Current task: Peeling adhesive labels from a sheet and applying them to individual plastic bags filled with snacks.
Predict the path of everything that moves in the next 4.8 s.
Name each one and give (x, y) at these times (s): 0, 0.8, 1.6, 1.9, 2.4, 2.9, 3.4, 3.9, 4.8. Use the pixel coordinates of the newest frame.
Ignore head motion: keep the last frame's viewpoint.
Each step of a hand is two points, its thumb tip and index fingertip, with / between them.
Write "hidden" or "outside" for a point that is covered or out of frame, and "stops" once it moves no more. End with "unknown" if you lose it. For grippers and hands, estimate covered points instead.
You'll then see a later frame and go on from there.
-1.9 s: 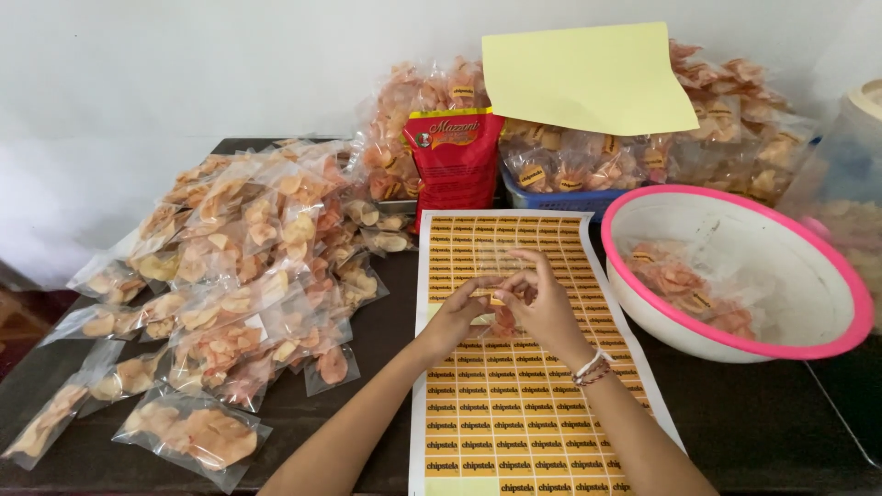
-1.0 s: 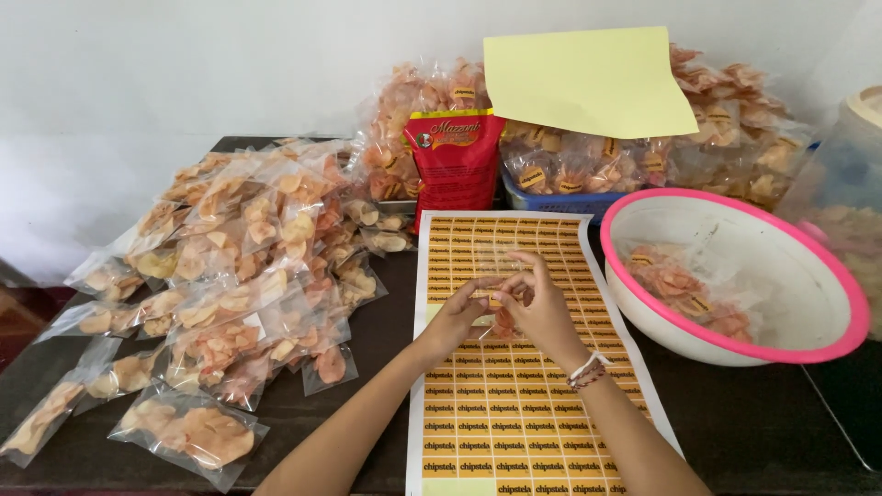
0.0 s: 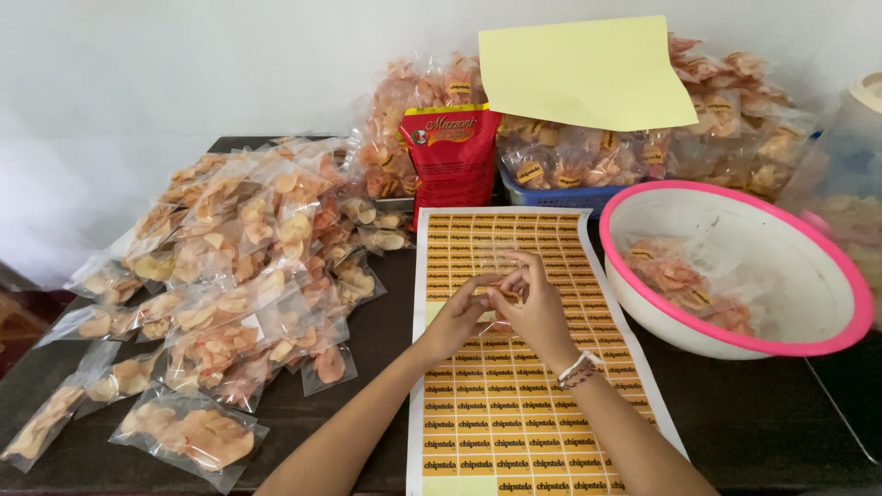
left hand: (488, 299)/(504, 275) (484, 295)/(502, 277) (480, 289)/(498, 273) (479, 289)/(494, 274) (478, 287)/(493, 273) (473, 286)/(489, 269) (476, 286)/(496, 271) (474, 282)/(493, 268) (486, 294)/(489, 269)
right hand: (490, 292)/(508, 255) (488, 305)/(499, 256) (496, 295)/(499, 253) (498, 291)/(508, 250) (499, 290)/(514, 250) (491, 285)/(513, 259) (484, 289)/(491, 285) (500, 281)/(490, 279) (487, 286)/(484, 276)

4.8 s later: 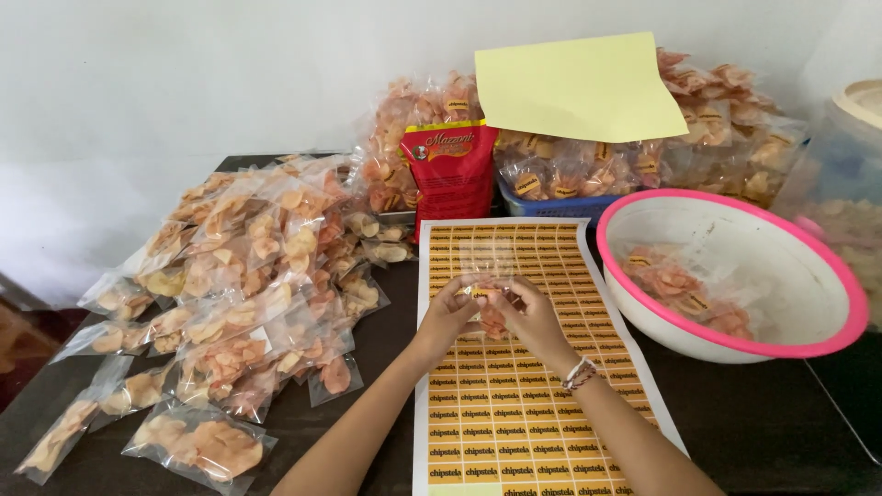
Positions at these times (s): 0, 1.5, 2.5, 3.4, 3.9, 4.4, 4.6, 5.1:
left hand: (486, 301)/(489, 277) (488, 300)/(487, 275) (485, 296)/(489, 275) (475, 289)/(494, 279) (471, 284)/(489, 274) (479, 288)/(498, 278) stops
right hand: (487, 294)/(485, 284) (499, 289)/(487, 294) (505, 285)/(489, 289) stops

